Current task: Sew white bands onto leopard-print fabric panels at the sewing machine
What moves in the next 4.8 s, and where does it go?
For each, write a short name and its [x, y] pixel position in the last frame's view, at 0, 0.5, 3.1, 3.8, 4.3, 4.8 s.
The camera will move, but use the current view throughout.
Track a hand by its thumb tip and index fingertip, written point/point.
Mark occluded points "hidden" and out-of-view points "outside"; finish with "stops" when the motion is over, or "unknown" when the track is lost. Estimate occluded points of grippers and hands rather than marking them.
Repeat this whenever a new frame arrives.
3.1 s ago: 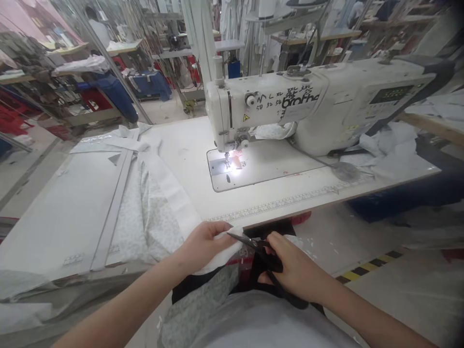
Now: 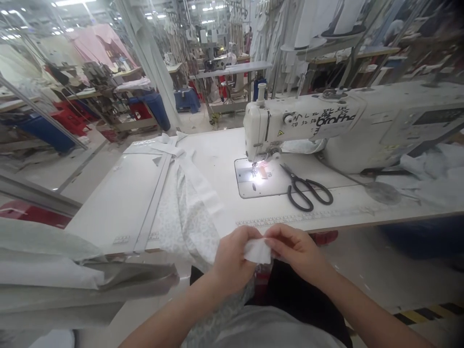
leopard-print fabric panel: [192, 220] [210, 230] [225, 301] [233, 194] [222, 217] [228, 217]
left hand: [259, 250]/[260, 244] [260, 244]/[266, 237] [195, 291]/[190, 297] [131, 170]/[139, 159] [186, 193]/[186, 194] [208, 187]/[214, 186]
right hand: [266, 241]/[267, 246] [272, 255]/[266, 260] [263, 284]/[268, 285] [292, 249]/[298, 260] [264, 223]/[263, 208] [268, 217]/[271, 221]

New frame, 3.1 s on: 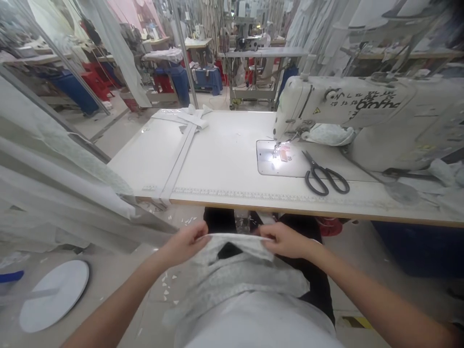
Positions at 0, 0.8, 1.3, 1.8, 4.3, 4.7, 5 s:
black-handled scissors: [321, 175] [321, 175] [321, 175] [321, 175] [321, 175] [321, 175] [341, 159]
leopard-print fabric panel: [232, 247] [262, 152] [239, 182] [245, 182] [246, 200] [258, 190] [242, 185]
left hand: [208, 235]/[202, 239] [173, 116]/[180, 108] [209, 156]/[207, 158] [230, 155]/[234, 155] [277, 170]/[276, 155] [277, 173]/[280, 166] [291, 234]/[302, 227]
right hand: [267, 243]/[272, 243] [309, 204]/[312, 213] [278, 193]/[279, 182] [283, 189]/[285, 192] [267, 245]/[258, 237] [307, 190]/[306, 179] [341, 173]/[336, 165]

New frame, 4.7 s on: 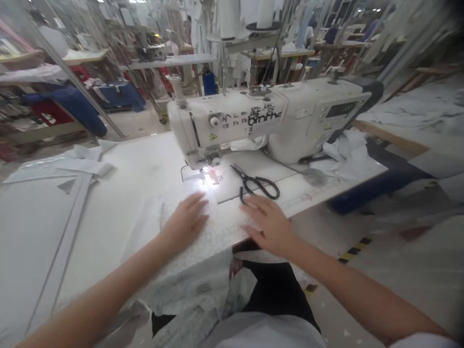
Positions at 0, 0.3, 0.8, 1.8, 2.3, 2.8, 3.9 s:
black-handled scissors: [253, 185] [266, 172] [277, 172] stops
leopard-print fabric panel: [192, 253] [165, 265] [165, 265] [165, 265] [165, 265] [165, 265] [172, 249]
white fabric band: [261, 257] [269, 254] [249, 274] [205, 230] [216, 242] [214, 253] [216, 246]
left hand: [210, 218]/[212, 204] [253, 270]/[260, 253] [233, 291]/[239, 296] [188, 217]/[168, 214] [199, 187]/[191, 198] [198, 193]/[197, 201] [198, 194]/[203, 196]
right hand: [244, 228]/[240, 213] [270, 190]/[263, 181] [264, 281]/[254, 287] [194, 287]/[188, 255] [229, 286]/[233, 296] [222, 297]/[226, 309] [217, 283]/[213, 287]

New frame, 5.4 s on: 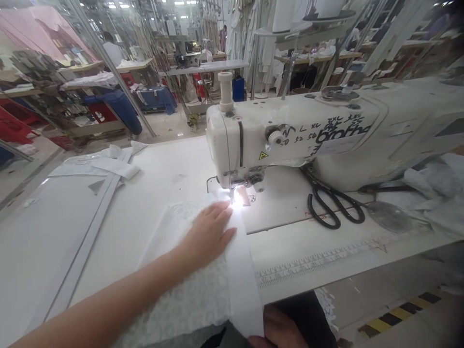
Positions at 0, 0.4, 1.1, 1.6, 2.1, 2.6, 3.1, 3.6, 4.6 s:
leopard-print fabric panel: [194, 285] [196, 292] [201, 297] [203, 292] [188, 309] [184, 279] [184, 274] [181, 255] [185, 238]
white fabric band: [243, 276] [248, 275] [249, 277] [249, 274] [241, 288] [235, 258] [236, 255] [232, 255] [241, 259]
left hand: [233, 229]/[235, 212] [235, 239]/[234, 218] [227, 245]/[227, 222] [228, 249]/[233, 229] [231, 260]/[233, 232] [224, 222]/[228, 204] [224, 219]/[226, 201] [222, 202]/[221, 191] outside/[266, 347]

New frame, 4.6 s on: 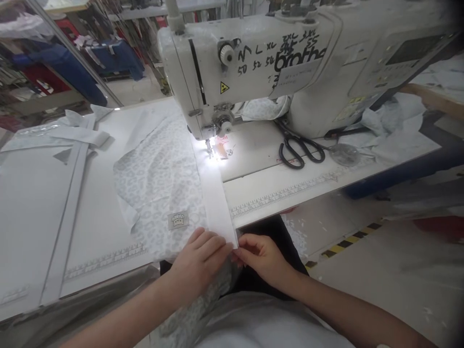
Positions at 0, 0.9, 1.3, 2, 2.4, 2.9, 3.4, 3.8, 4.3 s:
leopard-print fabric panel: [163, 189] [162, 186] [153, 178] [153, 174] [151, 173] [150, 163] [148, 154] [148, 149] [153, 150]
white fabric band: [215, 198] [216, 196] [214, 195] [211, 193] [207, 177] [201, 162] [193, 145] [192, 143] [190, 143]
left hand: [224, 254]/[235, 249] [231, 248]/[238, 248] [184, 212]/[189, 200] [187, 203]/[188, 189] [216, 217]/[219, 196] [210, 196]/[217, 183] [202, 175]/[208, 168] [198, 174]/[213, 167] [198, 166]/[211, 161]
right hand: [233, 249]/[234, 257] [244, 245]/[236, 243] [236, 248]/[234, 251] [234, 243]/[231, 250] [232, 227]/[229, 237] [219, 191]/[219, 198] [213, 167]/[213, 173] [211, 163]/[210, 169] [213, 167]/[212, 165]

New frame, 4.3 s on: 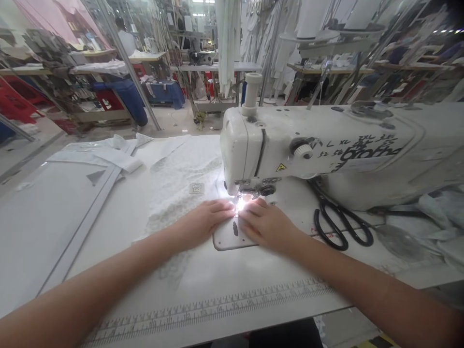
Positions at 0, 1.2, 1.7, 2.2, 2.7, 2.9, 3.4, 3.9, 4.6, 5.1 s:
leopard-print fabric panel: [185, 193] [178, 191] [126, 216] [42, 257] [107, 216] [121, 207] [129, 202] [134, 200] [119, 205] [100, 206]
white fabric band: [223, 191] [222, 183] [154, 229] [18, 321] [98, 251] [109, 237] [121, 227] [127, 226] [115, 228] [86, 235]
left hand: [227, 220]/[241, 216] [226, 212]/[230, 210] unknown
right hand: [244, 225]/[241, 220] [250, 222]/[246, 221] [197, 243]/[191, 218] outside/[165, 286] [242, 245]/[236, 222] [245, 239]/[239, 218] [245, 238]/[239, 217] [245, 238]/[240, 215] [276, 228]/[269, 214] unknown

